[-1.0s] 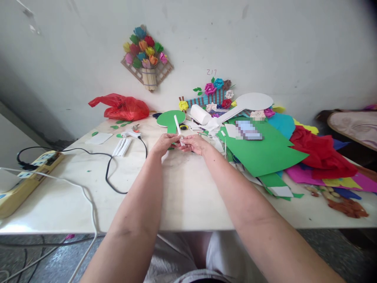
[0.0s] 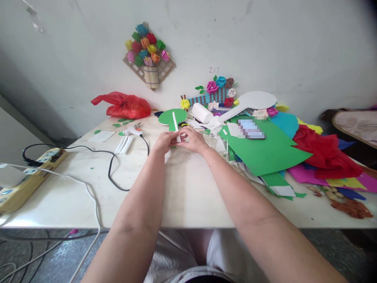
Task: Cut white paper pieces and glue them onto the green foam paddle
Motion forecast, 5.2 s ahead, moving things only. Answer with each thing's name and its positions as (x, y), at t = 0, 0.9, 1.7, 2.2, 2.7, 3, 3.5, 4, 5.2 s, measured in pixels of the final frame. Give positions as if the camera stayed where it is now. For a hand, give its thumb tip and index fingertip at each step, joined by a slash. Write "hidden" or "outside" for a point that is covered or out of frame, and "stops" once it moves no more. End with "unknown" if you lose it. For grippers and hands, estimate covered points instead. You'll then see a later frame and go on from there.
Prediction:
long white paper strip: (176, 125) (177, 126) (189, 130) (191, 131) (192, 130) (193, 129) (190, 129) (183, 124) (181, 124)
left hand: (181, 132)/(181, 135) (182, 134)/(181, 136) (191, 138)/(187, 141) (192, 138)/(187, 134) (192, 137)/(189, 137) (190, 139)/(189, 141) (188, 139)/(187, 141) (183, 135)/(182, 137) (178, 135)/(178, 138)
right hand: (178, 143)/(180, 135) (181, 134)/(183, 135) (185, 135)/(186, 136) (186, 136)/(188, 138) (187, 135)/(187, 135) (188, 134)/(187, 133) (190, 132)/(190, 135) (193, 147)/(193, 142) (193, 140)/(198, 144)

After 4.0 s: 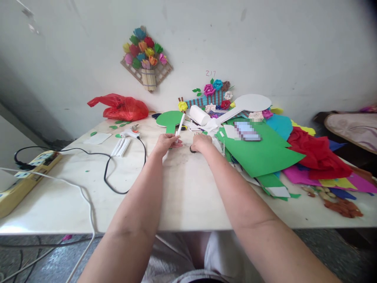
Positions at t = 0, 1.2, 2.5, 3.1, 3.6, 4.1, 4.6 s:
long white paper strip: (180, 127) (179, 126) (186, 135) (186, 134) (185, 136) hidden hidden
small white paper pieces: hidden hidden hidden hidden hidden (178, 139) (170, 130)
left hand: (181, 137)/(180, 139) (176, 137)/(175, 140) (181, 142)/(181, 145) (181, 142)/(181, 145) (182, 143)/(181, 146) (180, 137)/(179, 139) (173, 129)/(172, 133)
right hand: (190, 149)/(191, 143) (190, 142)/(195, 145) (185, 141)/(190, 147) (184, 142)/(194, 147) (183, 144)/(194, 147) (190, 143)/(198, 143) (189, 141)/(189, 140)

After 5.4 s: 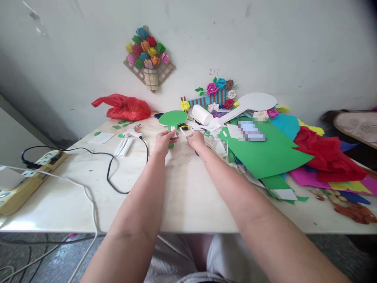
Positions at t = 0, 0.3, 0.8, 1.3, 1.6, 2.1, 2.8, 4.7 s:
small white paper pieces: (173, 130) (179, 131) (181, 132) (182, 132) (182, 132) (183, 133) (183, 133) (179, 133)
left hand: (177, 130)/(176, 133) (182, 132)/(182, 135) (185, 135)/(185, 136) (186, 134)/(185, 136) (186, 134)/(185, 137) (187, 135)/(186, 137) (188, 134)/(186, 137) (185, 134)/(183, 136)
right hand: (184, 138)/(184, 140) (184, 139)/(185, 139) (186, 139)/(186, 139) (185, 139)/(185, 140) (185, 139)/(185, 140) (185, 139)/(185, 140) (184, 140)/(186, 140) (195, 143)/(195, 141)

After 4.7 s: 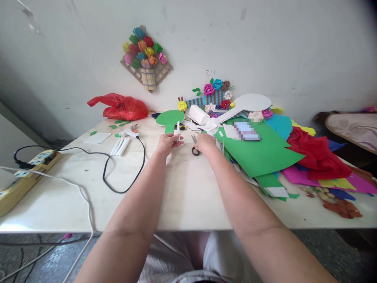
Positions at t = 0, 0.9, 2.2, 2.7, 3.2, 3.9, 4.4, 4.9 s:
long white paper strip: (178, 130) (179, 129) (186, 133) (185, 133) hidden hidden hidden hidden
small white paper pieces: (176, 133) (176, 133) (181, 138) (180, 139) (179, 139) (161, 125) (166, 126) (175, 130)
left hand: (182, 134)/(180, 136) (180, 135)/(180, 136) (184, 143)/(183, 144) (185, 144)/(183, 145) (186, 141)/(182, 143) (165, 124)/(166, 125) (168, 127)/(169, 127) (178, 131)/(179, 132)
right hand: (192, 143)/(192, 141) (196, 144)/(197, 145) (185, 142)/(195, 147) (185, 143)/(196, 146) (185, 144)/(194, 145) (192, 149)/(195, 144) (182, 143)/(181, 144) unknown

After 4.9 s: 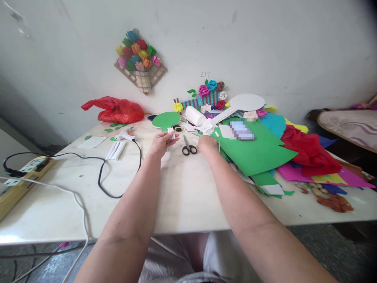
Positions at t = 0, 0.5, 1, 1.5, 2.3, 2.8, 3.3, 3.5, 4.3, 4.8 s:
black-handled scissors: (188, 146) (188, 146) (188, 146) (188, 146) (188, 146) (188, 146) (188, 146) (186, 147) (189, 136) (181, 138)
small white paper pieces: (171, 131) (175, 135) (178, 136) (179, 137) (178, 136) (175, 135) (171, 132) (166, 130) (162, 129) (162, 130)
left hand: (174, 132)/(175, 133) (178, 138)/(178, 137) (181, 140)/(180, 141) (182, 140)/(181, 141) (181, 139)/(181, 140) (180, 136)/(179, 138) (175, 132)/(174, 134) (169, 130)/(171, 131) (164, 127)/(165, 128) (164, 129)/(163, 129)

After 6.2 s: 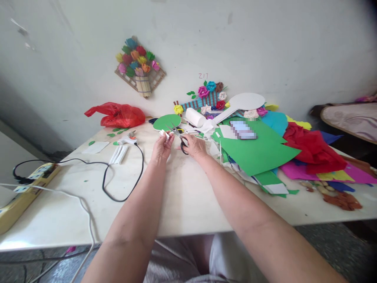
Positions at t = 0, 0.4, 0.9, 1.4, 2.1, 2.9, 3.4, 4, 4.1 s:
black-handled scissors: (182, 140) (185, 137) (191, 146) (192, 152) stops
small white paper pieces: (164, 134) (165, 134) (172, 135) (180, 138) stops
left hand: (166, 133)/(166, 133) (167, 132)/(167, 133) (176, 135)/(176, 136) (182, 140)/(182, 142) stops
right hand: (180, 145)/(183, 137) (183, 142)/(187, 138) (192, 150)/(196, 144) (184, 144)/(187, 149) (183, 141)/(185, 142) (181, 140)/(184, 140) (181, 139)/(183, 139) stops

